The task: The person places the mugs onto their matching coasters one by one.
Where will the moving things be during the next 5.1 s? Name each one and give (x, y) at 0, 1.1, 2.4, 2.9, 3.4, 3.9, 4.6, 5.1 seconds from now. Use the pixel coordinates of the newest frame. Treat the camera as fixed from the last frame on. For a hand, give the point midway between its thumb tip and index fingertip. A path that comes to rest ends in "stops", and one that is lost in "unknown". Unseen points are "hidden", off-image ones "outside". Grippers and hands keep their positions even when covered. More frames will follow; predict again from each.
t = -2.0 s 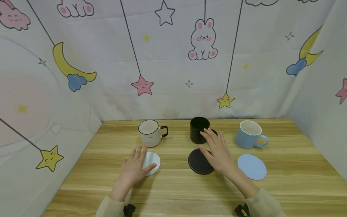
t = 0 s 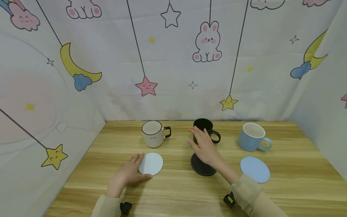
right hand: (185, 134) (178, 132) (172, 132) (170, 130) (166, 128) (164, 126) stops

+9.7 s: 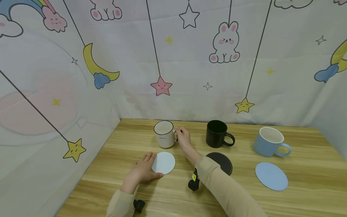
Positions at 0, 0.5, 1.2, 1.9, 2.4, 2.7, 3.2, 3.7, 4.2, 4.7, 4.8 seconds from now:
white mug with black rim and handle: (165, 134) (165, 135) (166, 135) (164, 136) (164, 137) (164, 138) (162, 141) (164, 141) (163, 143) (163, 146) (163, 146)
right hand: (174, 130) (174, 131) (176, 132) (173, 132) (174, 134) (173, 134) (172, 137) (173, 137) (174, 140) (173, 142) (173, 143)

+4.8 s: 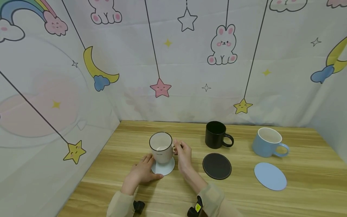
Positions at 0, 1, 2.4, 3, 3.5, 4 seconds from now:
white mug with black rim and handle: (162, 147) (161, 150) (162, 155) stops
right hand: (173, 143) (173, 147) (173, 150) stops

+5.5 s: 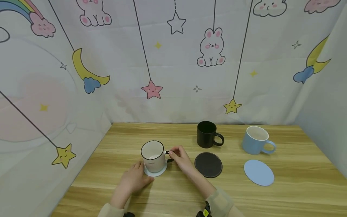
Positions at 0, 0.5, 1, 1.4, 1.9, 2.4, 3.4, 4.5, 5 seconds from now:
left hand: (146, 169) (145, 173) (150, 175) (154, 177) (159, 178) (165, 177) (178, 170) (186, 162) (189, 164)
right hand: (167, 150) (175, 150) (182, 150) (188, 150) (193, 149) (201, 147) (210, 142) (215, 135) (215, 132)

